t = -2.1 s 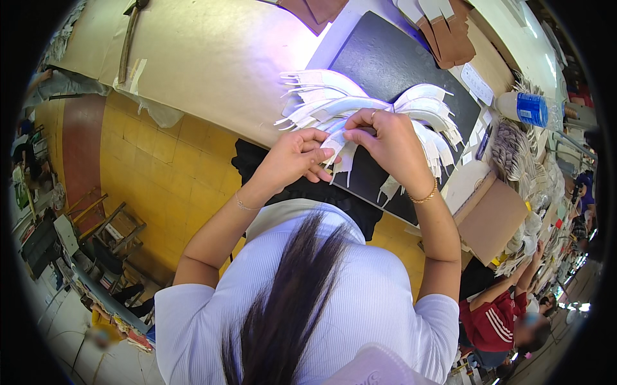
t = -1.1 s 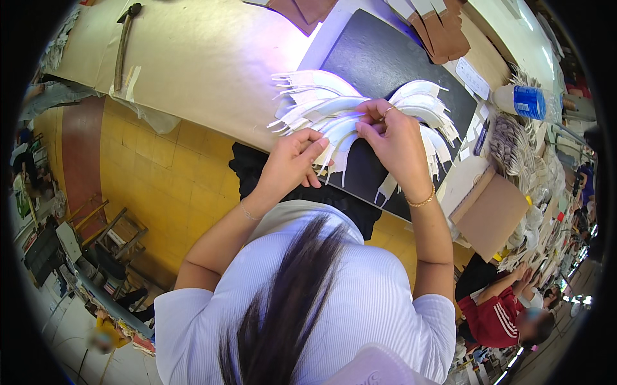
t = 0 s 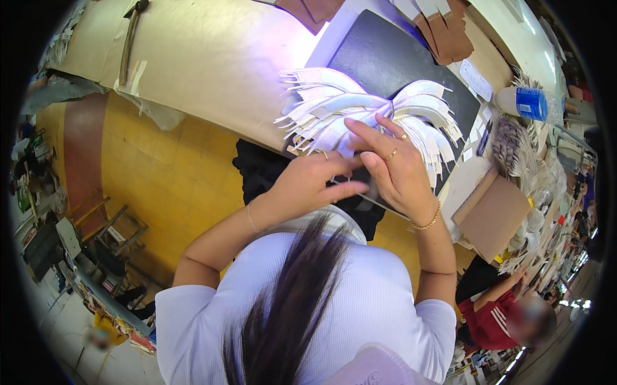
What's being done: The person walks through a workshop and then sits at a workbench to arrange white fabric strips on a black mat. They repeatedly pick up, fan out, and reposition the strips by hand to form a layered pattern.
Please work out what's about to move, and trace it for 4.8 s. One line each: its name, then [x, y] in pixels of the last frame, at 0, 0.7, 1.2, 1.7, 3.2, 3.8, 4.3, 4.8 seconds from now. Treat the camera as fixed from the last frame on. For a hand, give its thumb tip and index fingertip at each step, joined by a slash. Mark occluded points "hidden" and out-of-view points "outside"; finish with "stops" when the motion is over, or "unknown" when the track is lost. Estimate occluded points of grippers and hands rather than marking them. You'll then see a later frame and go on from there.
left hand: [357, 183]/[360, 161] [330, 174]/[329, 165] [339, 167]/[336, 163] [348, 168]/[348, 161] [315, 147]/[310, 133] [308, 113]/[313, 108] [314, 120]/[319, 107] [329, 154]/[332, 138]
right hand: [361, 151]/[353, 120] [379, 142]/[375, 132] [378, 143]/[371, 127] [373, 153]/[363, 139] [377, 150]/[371, 136] [378, 135]/[372, 110] [371, 126]/[371, 96] [370, 140]/[363, 122]

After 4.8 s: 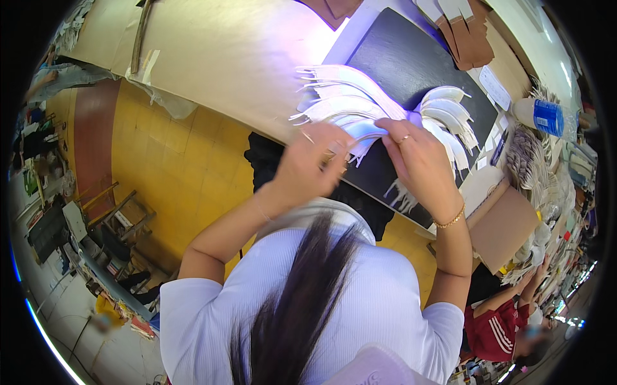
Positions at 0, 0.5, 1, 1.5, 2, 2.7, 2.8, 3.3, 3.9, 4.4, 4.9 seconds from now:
left hand: [343, 153]/[347, 137] [315, 121]/[312, 101] [321, 122]/[315, 104] [322, 129]/[317, 118] [323, 138]/[321, 132] [327, 147]/[324, 141] [328, 147]/[324, 141] [328, 144]/[325, 136] [329, 152]/[326, 144] [325, 145]/[319, 121] [326, 114]/[318, 93]
right hand: [386, 142]/[379, 123] [387, 134]/[382, 113] [385, 114]/[391, 98] [383, 112]/[391, 100] [366, 91]/[369, 75] [366, 107]/[368, 97] [363, 103]/[366, 93] [362, 99]/[366, 85] [408, 138]/[393, 133] [395, 122]/[380, 77] [379, 142]/[373, 113]

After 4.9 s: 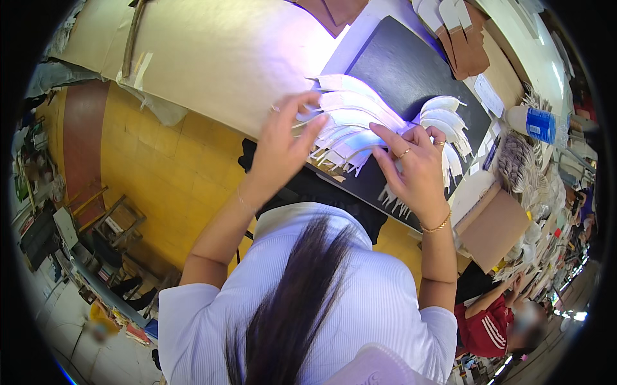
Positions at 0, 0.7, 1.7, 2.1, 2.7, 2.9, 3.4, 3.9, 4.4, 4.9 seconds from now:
left hand: [326, 124]/[319, 102] [346, 170]/[349, 159] [331, 151]/[323, 145] [321, 143]/[318, 135] [315, 133]/[312, 118] [319, 136]/[313, 119] [330, 153]/[327, 146] [336, 112]/[336, 91] [334, 104]/[341, 81] [335, 104]/[339, 84]
right hand: [378, 152]/[373, 124] [385, 151]/[378, 131] [381, 151]/[376, 113] [385, 164]/[381, 152] [381, 153]/[380, 133] [382, 153]/[381, 133] [383, 154]/[380, 127] [377, 163]/[379, 158] [374, 147]/[374, 134] [378, 140]/[375, 121]

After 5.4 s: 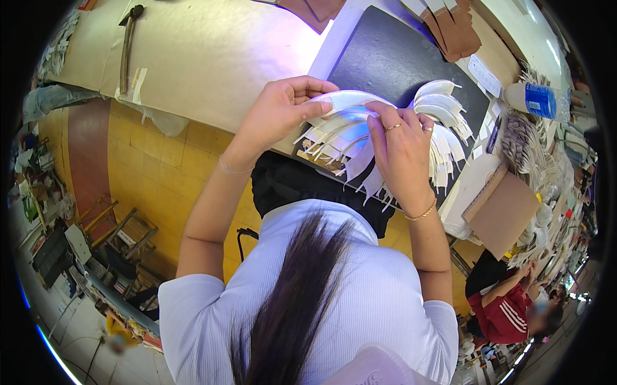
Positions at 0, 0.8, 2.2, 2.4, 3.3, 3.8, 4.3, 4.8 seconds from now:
bundle of white curved fabric strips: [400, 118] [404, 122] [391, 127] stops
left hand: [332, 106]/[334, 90] [336, 116]/[342, 105] [342, 126]/[324, 84] [342, 126]/[323, 84] [341, 130]/[320, 82] [334, 112]/[310, 81] [329, 111]/[306, 85] [331, 118]/[310, 90]
right hand: [368, 124]/[368, 109] [401, 103]/[402, 107] [353, 100]/[354, 96] [351, 100]/[352, 96] [349, 102]/[351, 101] [355, 103]/[357, 101] [365, 106]/[373, 108] [362, 108]/[372, 111]

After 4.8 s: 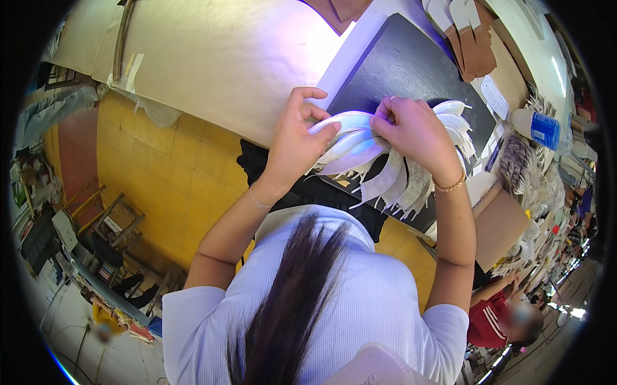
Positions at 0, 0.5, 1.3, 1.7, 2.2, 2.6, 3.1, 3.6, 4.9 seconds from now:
left hand: [341, 126]/[321, 94] [337, 133]/[339, 129] [339, 131]/[333, 111] [345, 135]/[346, 140] [343, 135]/[346, 133] [343, 135]/[348, 130] [349, 129]/[353, 131] [357, 132]/[361, 133] [336, 168]/[332, 157]
right hand: [374, 119]/[382, 122] [372, 118]/[381, 117] [375, 123]/[383, 123] [378, 135]/[385, 136] [376, 131]/[385, 130] [378, 131]/[382, 132] [376, 132]/[386, 121] [366, 134]/[373, 130] [392, 153]/[378, 118]

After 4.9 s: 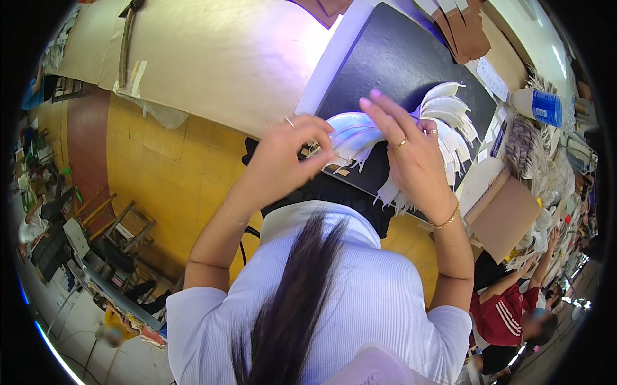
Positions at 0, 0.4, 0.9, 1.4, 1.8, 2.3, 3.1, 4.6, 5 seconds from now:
bundle of white curved fabric strips: [405, 128] [403, 127] [405, 127] [408, 127] [412, 126] [412, 126] [412, 127] stops
left hand: [333, 157]/[329, 146] [311, 144]/[307, 126] [323, 149]/[318, 122] [327, 146]/[321, 121] [324, 140]/[318, 128] [326, 160]/[327, 144] [349, 161]/[345, 136] [346, 191]/[339, 133] [344, 180]/[334, 127]
right hand: [389, 139]/[370, 103] [380, 152]/[375, 137] [387, 164]/[390, 161] [394, 159]/[384, 138] [395, 158]/[385, 119] [384, 169]/[390, 165] [389, 161]/[370, 117] [385, 166]/[367, 154] [385, 162]/[371, 157]

